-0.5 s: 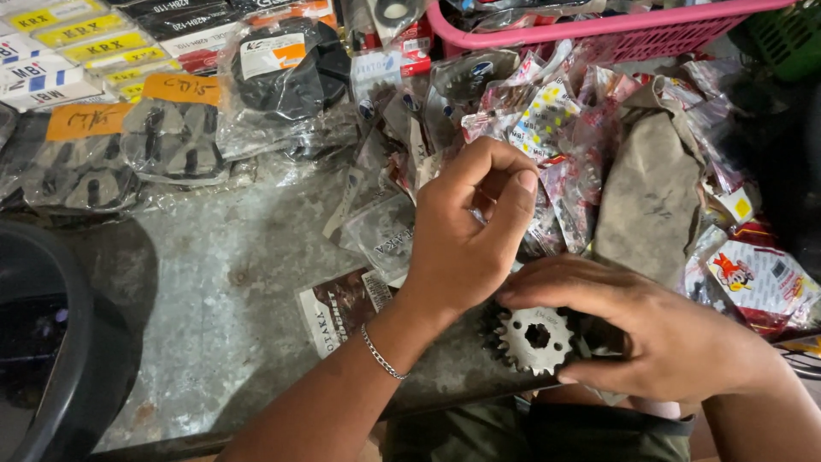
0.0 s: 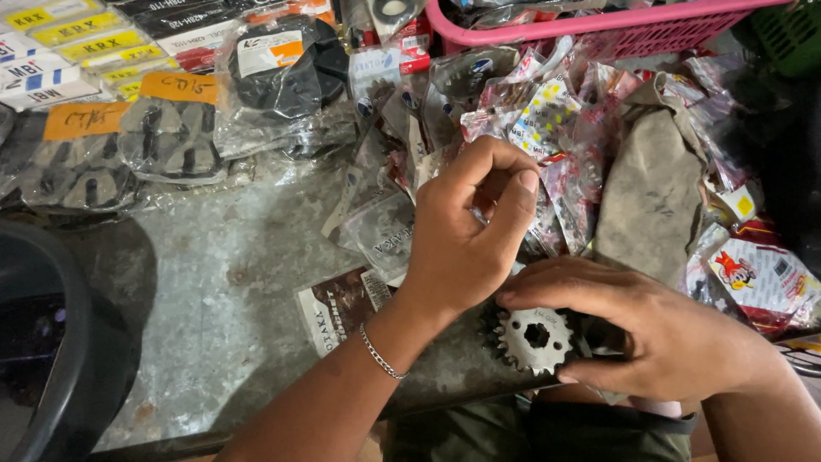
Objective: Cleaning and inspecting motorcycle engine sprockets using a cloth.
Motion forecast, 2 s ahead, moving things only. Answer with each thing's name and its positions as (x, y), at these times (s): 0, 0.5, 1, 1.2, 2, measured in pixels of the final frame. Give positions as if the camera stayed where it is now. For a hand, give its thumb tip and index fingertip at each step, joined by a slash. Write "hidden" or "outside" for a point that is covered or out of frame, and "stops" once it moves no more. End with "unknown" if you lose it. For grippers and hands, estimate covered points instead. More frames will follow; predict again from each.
silver metal sprocket: (535, 338) (537, 337) (537, 338) (538, 341) (651, 330)
right hand: (565, 382)/(512, 301) (564, 382)/(516, 298) (557, 385)/(507, 296) (558, 388)/(504, 301) (654, 384)/(637, 276)

